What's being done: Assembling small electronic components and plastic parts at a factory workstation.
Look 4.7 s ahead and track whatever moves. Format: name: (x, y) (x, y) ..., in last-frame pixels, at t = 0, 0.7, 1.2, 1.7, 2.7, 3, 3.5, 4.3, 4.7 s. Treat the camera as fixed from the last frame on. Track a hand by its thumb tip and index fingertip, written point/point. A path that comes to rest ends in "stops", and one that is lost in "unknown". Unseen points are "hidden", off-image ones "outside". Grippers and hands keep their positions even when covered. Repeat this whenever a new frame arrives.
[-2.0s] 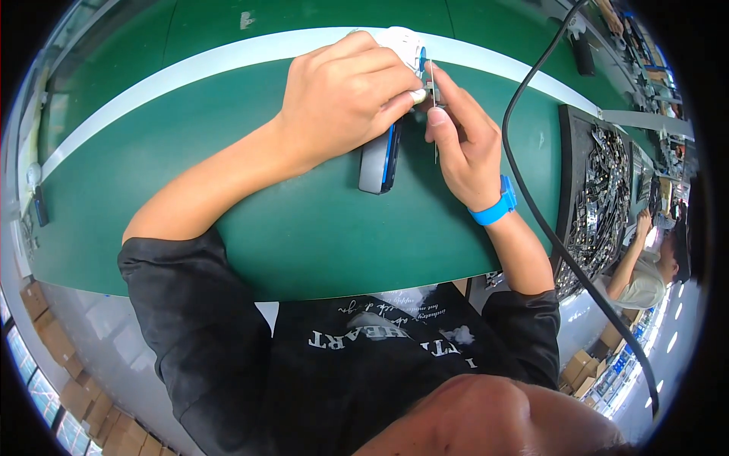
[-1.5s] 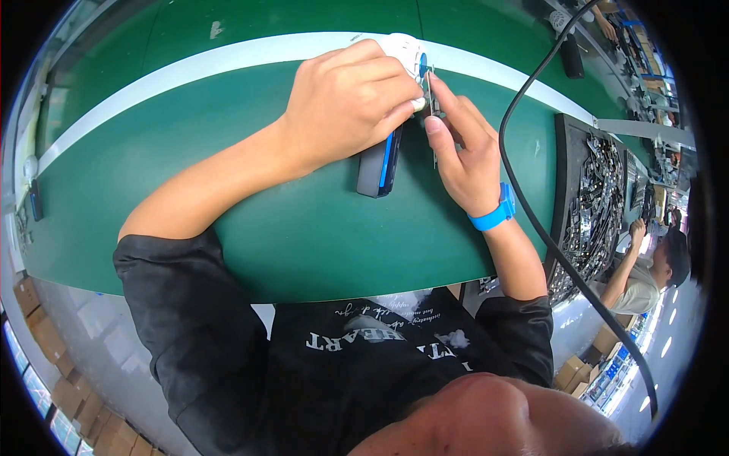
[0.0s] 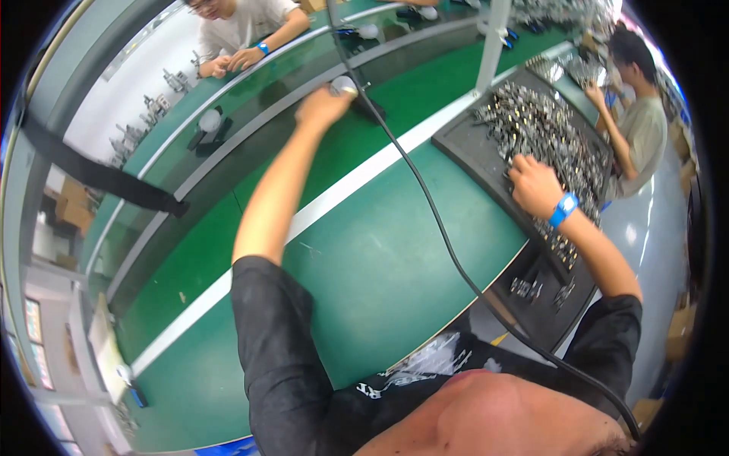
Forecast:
white handheld fan with blue battery: (353, 97) (226, 118) hidden hidden hidden hidden hidden hidden hidden
white handheld fan with blue battery: hidden (309, 199) (324, 256) (323, 256) (318, 262) stops
small black circuit board: hidden (427, 183) (350, 219) (344, 227) (333, 238) (329, 241) (324, 250) (328, 248) (332, 248)
left hand: (351, 94)/(333, 90) (300, 200)/(297, 191) (320, 261)/(323, 244) (320, 249)/(326, 239) (325, 258)/(319, 251) (322, 258)/(317, 253) (315, 255)/(308, 255) (317, 256)/(309, 258) (320, 257)/(313, 258)
right hand: (522, 189)/(516, 179) (430, 169)/(417, 153) (347, 215)/(330, 207) (346, 229)/(327, 208) unknown

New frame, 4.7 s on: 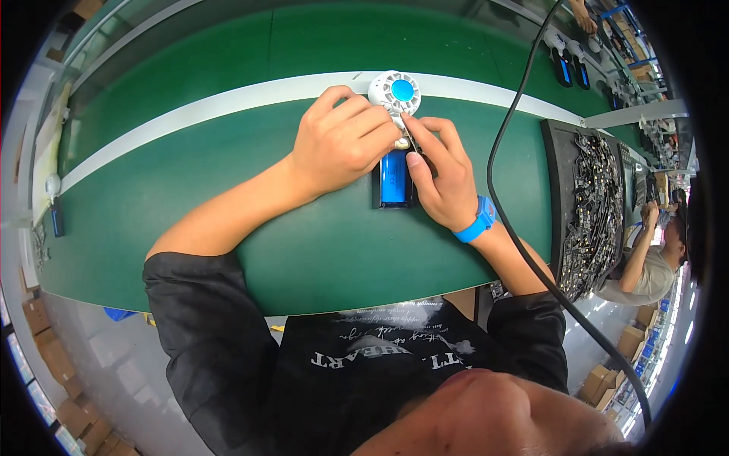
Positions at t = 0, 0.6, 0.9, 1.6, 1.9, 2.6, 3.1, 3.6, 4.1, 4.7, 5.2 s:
white handheld fan with blue battery: (394, 144) (391, 142) (372, 164) outside outside outside hidden hidden hidden hidden hidden
white handheld fan with blue battery: (559, 59) (559, 59) (559, 59) (559, 59) (547, 45) (493, 114) (399, 109) (404, 107) (398, 108) (371, 118) (354, 118)
small black circuit board: hidden hidden hidden hidden (575, 137) (461, 120) (432, 116) (428, 129) (413, 128) (419, 125) (412, 125)
left hand: (388, 137)/(386, 133) (380, 141)/(375, 127) (394, 145)/(411, 131) outside (490, 10)/(467, 9) (419, 90)/(419, 82) (384, 112)/(395, 102) (388, 120)/(396, 111) (390, 124)/(394, 115) (393, 127)/(391, 124) (386, 126)/(389, 121)
right hand: (417, 156)/(405, 119) (409, 162)/(385, 125) (399, 188)/(379, 151) (570, 148)/(573, 125) (575, 158)/(585, 130) (469, 121)/(461, 93) (435, 120)/(429, 85) (430, 138)/(429, 93) (420, 142)/(413, 101) (422, 144)/(414, 107) (415, 147)/(407, 107)

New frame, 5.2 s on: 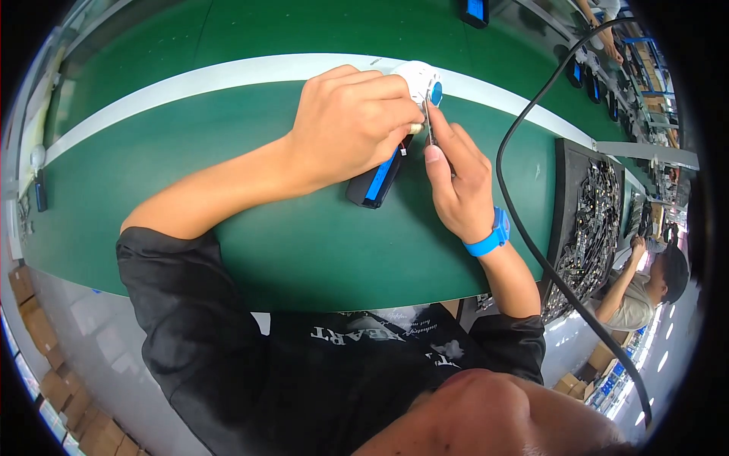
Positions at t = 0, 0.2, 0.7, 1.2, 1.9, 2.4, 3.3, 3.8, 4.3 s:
white handheld fan with blue battery: (394, 144) (392, 144) (447, 129) outside outside hidden hidden hidden hidden
white handheld fan with blue battery: (475, 8) (475, 8) (475, 8) (475, 8) (448, 91) (446, 117) (462, 144) (455, 145) (443, 146)
small black circuit board: (429, 125) (426, 123) (403, 119) hidden hidden hidden hidden hidden hidden
small black circuit board: hidden hidden hidden hidden (493, 185) (479, 165) (461, 141) (459, 134) (414, 145)
left hand: (401, 123)/(405, 119) (401, 122)/(401, 118) (410, 75)/(413, 63) outside (419, 60)/(431, 54) (432, 93)/(447, 93) (446, 128)/(454, 121) (437, 120)/(446, 118) (421, 103)/(425, 95)
right hand: (429, 150)/(427, 104) (429, 148)/(423, 103) (477, 142)/(473, 106) (590, 210)/(592, 194) (521, 202)/(520, 192) (481, 182)/(485, 141) (465, 154)/(470, 109) (464, 156)/(467, 113) (458, 179)/(445, 135)

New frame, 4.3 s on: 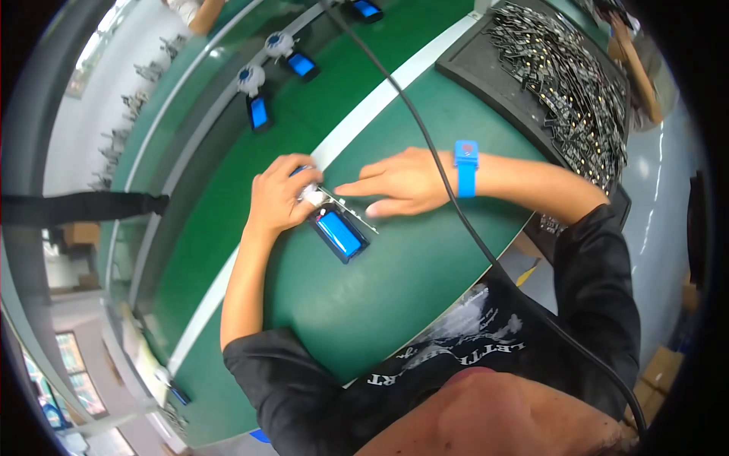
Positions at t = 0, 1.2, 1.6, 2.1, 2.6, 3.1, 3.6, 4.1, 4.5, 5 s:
white handheld fan with blue battery: (326, 217) (187, 116) hidden hidden hidden hidden hidden hidden hidden hidden
white handheld fan with blue battery: (255, 98) (332, 203) (328, 214) (337, 226) (341, 231) (335, 236) (269, 145) (202, 72) (202, 72) hidden
white handheld fan with blue battery: (292, 57) (292, 57) (292, 57) (292, 57) (292, 57) (292, 57) (292, 57) (204, 177) (324, 191) (336, 204)
small black circuit board: hidden hidden hidden hidden hidden hidden hidden hidden (408, 131) (363, 167)
left hand: (317, 188)/(316, 179) (324, 179)/(323, 172) (336, 194)/(335, 187) (347, 201)/(345, 195) (348, 202)/(343, 201) (345, 210)/(338, 212) (251, 143)/(245, 143) (206, 169)/(200, 172) (310, 184)/(311, 170) (334, 195)/(336, 181)
right hand: (375, 210)/(341, 194) (352, 190)/(332, 168) (355, 186)/(331, 165) (358, 191)/(336, 171) (361, 187)/(343, 177) (357, 195)/(339, 192) (431, 143)/(399, 126) (551, 73)/(535, 66) (426, 147)/(409, 135) (379, 181)/(342, 142)

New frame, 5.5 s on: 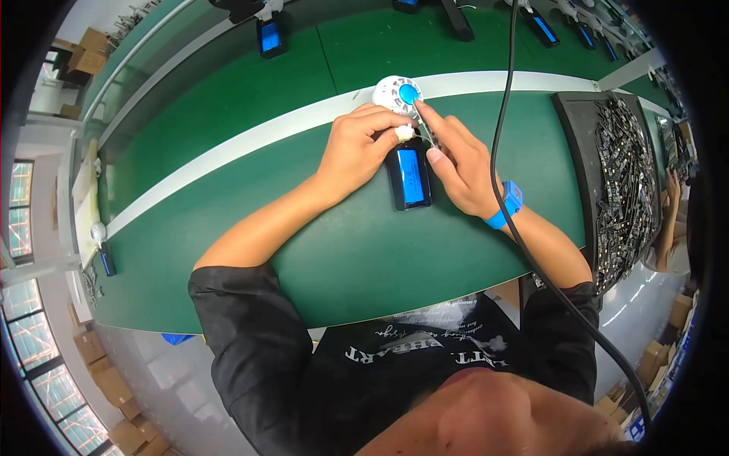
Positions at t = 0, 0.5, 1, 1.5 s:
white handheld fan with blue battery: (407, 144) (395, 151) stops
left hand: (402, 134)/(406, 126) (402, 139)/(402, 131) (402, 141)/(404, 133) (402, 141)/(398, 138)
right hand: (436, 154)/(423, 105) (435, 157)/(417, 111) (439, 159)/(418, 113) (435, 163)/(413, 118)

